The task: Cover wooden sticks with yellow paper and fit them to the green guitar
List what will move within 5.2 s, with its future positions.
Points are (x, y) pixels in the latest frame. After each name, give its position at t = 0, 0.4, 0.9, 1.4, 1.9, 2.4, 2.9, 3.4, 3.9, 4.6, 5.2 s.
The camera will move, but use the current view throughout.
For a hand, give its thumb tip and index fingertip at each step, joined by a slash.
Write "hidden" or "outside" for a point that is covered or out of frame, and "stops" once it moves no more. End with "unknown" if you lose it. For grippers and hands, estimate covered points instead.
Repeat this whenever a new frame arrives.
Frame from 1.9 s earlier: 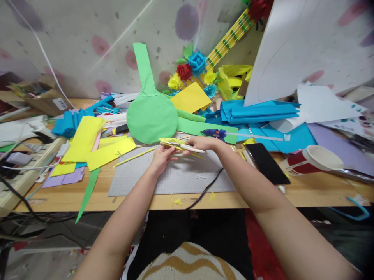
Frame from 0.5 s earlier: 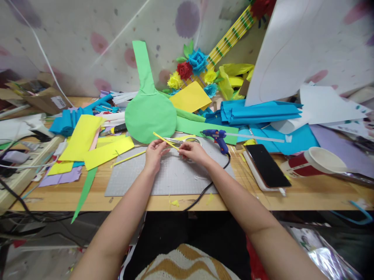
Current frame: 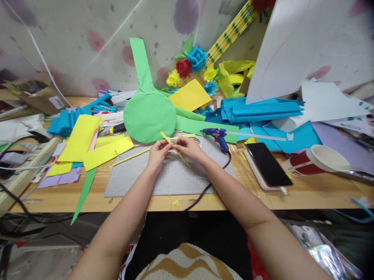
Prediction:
yellow paper-wrapped stick: (176, 150) (175, 151) (171, 149) (167, 149) (167, 151) (169, 154) (168, 155) stops
blue hot glue gun: (218, 135) (218, 135) (218, 135) (227, 129) (196, 140) (192, 143) (192, 143) (193, 143) (194, 142) (195, 140) (197, 140)
left hand: (173, 144)/(171, 142) (173, 143)/(171, 141) (168, 140)/(167, 139) (165, 140)/(164, 138) (168, 141)/(167, 140) (171, 144)/(171, 142) (171, 145)/(172, 143) stops
right hand: (173, 146)/(175, 147) (176, 146)/(178, 146) (219, 141)/(228, 144) (222, 134)/(219, 135) (191, 145)/(194, 151) (190, 149)/(193, 153) (190, 150)/(193, 152) (190, 150)/(193, 152) (191, 148)/(193, 151) (192, 146)/(194, 149) (193, 145)/(195, 148)

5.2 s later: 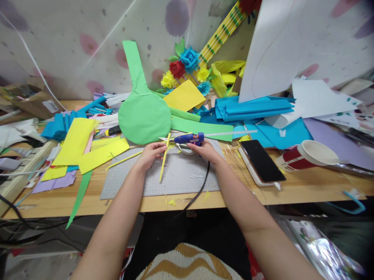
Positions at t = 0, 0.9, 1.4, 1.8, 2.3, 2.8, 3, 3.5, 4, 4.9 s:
yellow paper-wrapped stick: (165, 157) (165, 155) (165, 144) (167, 143) (165, 145) (170, 143) (167, 146) (171, 143) (175, 139) (167, 147)
blue hot glue gun: (191, 139) (197, 135) (205, 133) stops
left hand: (167, 147)/(168, 146) (166, 146)/(166, 145) (159, 140)/(158, 140) (160, 139)/(158, 140) (162, 139)/(161, 135) (164, 140)/(163, 148) (169, 143)/(168, 149) (165, 143)/(163, 145) (160, 140)/(159, 150) (165, 142)/(164, 147)
right hand: (187, 144)/(190, 147) (193, 138)/(193, 142) (199, 137)/(205, 136) (186, 148)/(192, 149) (170, 151)/(171, 155) (175, 146)/(175, 152) (171, 147)/(174, 155) (176, 143)/(180, 154) (174, 149)/(183, 155) (171, 148)/(177, 157)

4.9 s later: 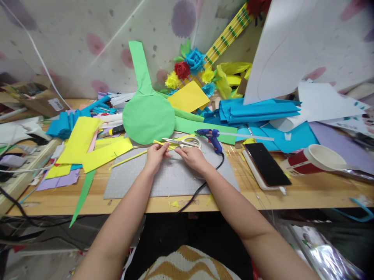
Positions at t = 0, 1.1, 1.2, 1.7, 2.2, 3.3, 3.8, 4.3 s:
yellow paper-wrapped stick: (171, 148) (176, 147) (176, 146) (176, 146) (178, 146) (173, 150) (172, 147) (153, 147)
left hand: (170, 142)/(167, 148) (170, 145)/(169, 146) (171, 146)/(169, 147) (167, 145)/(168, 146) (165, 143)/(165, 143) (170, 148)/(170, 149) (166, 141)/(170, 142) (156, 136)/(160, 133)
right hand: (175, 149)/(180, 158) (180, 147)/(190, 159) (180, 147)/(190, 158) (181, 147)/(191, 159) (183, 146)/(190, 159) (178, 152)/(178, 159) (173, 151)/(173, 157) (187, 146)/(187, 142)

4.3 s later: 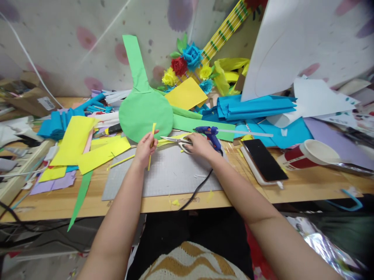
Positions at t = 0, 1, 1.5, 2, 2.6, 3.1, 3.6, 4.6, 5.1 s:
yellow paper-wrapped stick: (151, 146) (162, 139) (164, 140) (165, 141) (166, 143) (167, 143) (164, 143) (145, 138) (137, 155)
left hand: (155, 134)/(159, 131) (165, 135)/(166, 136) unknown
right hand: (186, 144)/(186, 140) (179, 151)/(182, 140) (178, 155)/(180, 149) (178, 156)/(182, 151) (180, 156)/(184, 149) (179, 156)/(185, 151) (179, 157)/(182, 151) (182, 147)/(187, 144) (184, 146)/(189, 143)

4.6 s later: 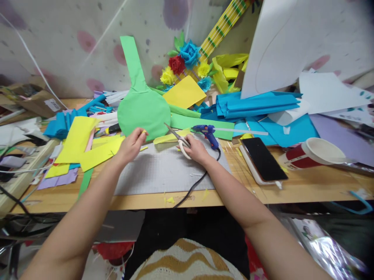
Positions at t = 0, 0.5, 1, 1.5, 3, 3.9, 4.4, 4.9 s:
white-handled scissors: (181, 140) (180, 140) (182, 153) (189, 156) stops
yellow paper-wrapped stick: (140, 138) (133, 155) (122, 156) stops
blue hot glue gun: (207, 131) (207, 131) (207, 131) (207, 131) (207, 131) (207, 131) (207, 131) (214, 125)
pale yellow paper strip: (172, 138) (172, 138) (172, 138) (163, 144) (147, 141) (152, 149) (155, 150) (152, 152)
bare wooden stick: hidden hidden hidden hidden (175, 135) (159, 142) stops
left hand: (144, 136)/(146, 137) (141, 150)/(142, 148) (147, 140)/(144, 146) (146, 139)/(144, 145) (152, 141)/(153, 136) (159, 140)/(158, 140) stops
right hand: (178, 146)/(184, 144) (181, 145)/(186, 142) (192, 154)/(190, 149) (187, 144)/(183, 140) (187, 142)/(187, 141) (171, 151)/(172, 154) (210, 139)/(217, 138) (208, 133)/(210, 131)

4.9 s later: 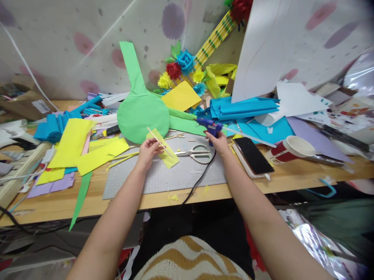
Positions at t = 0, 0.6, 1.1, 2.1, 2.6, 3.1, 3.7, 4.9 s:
blue hot glue gun: (211, 126) (188, 144) (187, 143) (183, 139) (183, 138) (183, 136) (183, 135) (184, 128)
bare wooden stick: (160, 144) (160, 145) (161, 145) (163, 146) (164, 148) (165, 148) stops
left hand: (160, 142)/(158, 141) (160, 142)/(158, 141) (160, 142)/(159, 142) (164, 145)/(163, 143) (165, 146)/(164, 144) (165, 147)/(165, 145) (166, 148)/(166, 147) (167, 150)/(166, 148)
right hand: (206, 133)/(206, 132) (189, 149)/(191, 152) (189, 150)/(188, 150) (184, 145)/(191, 149) (183, 143)/(190, 147) (184, 141)/(191, 146) (183, 139)/(190, 143) (183, 133)/(189, 136)

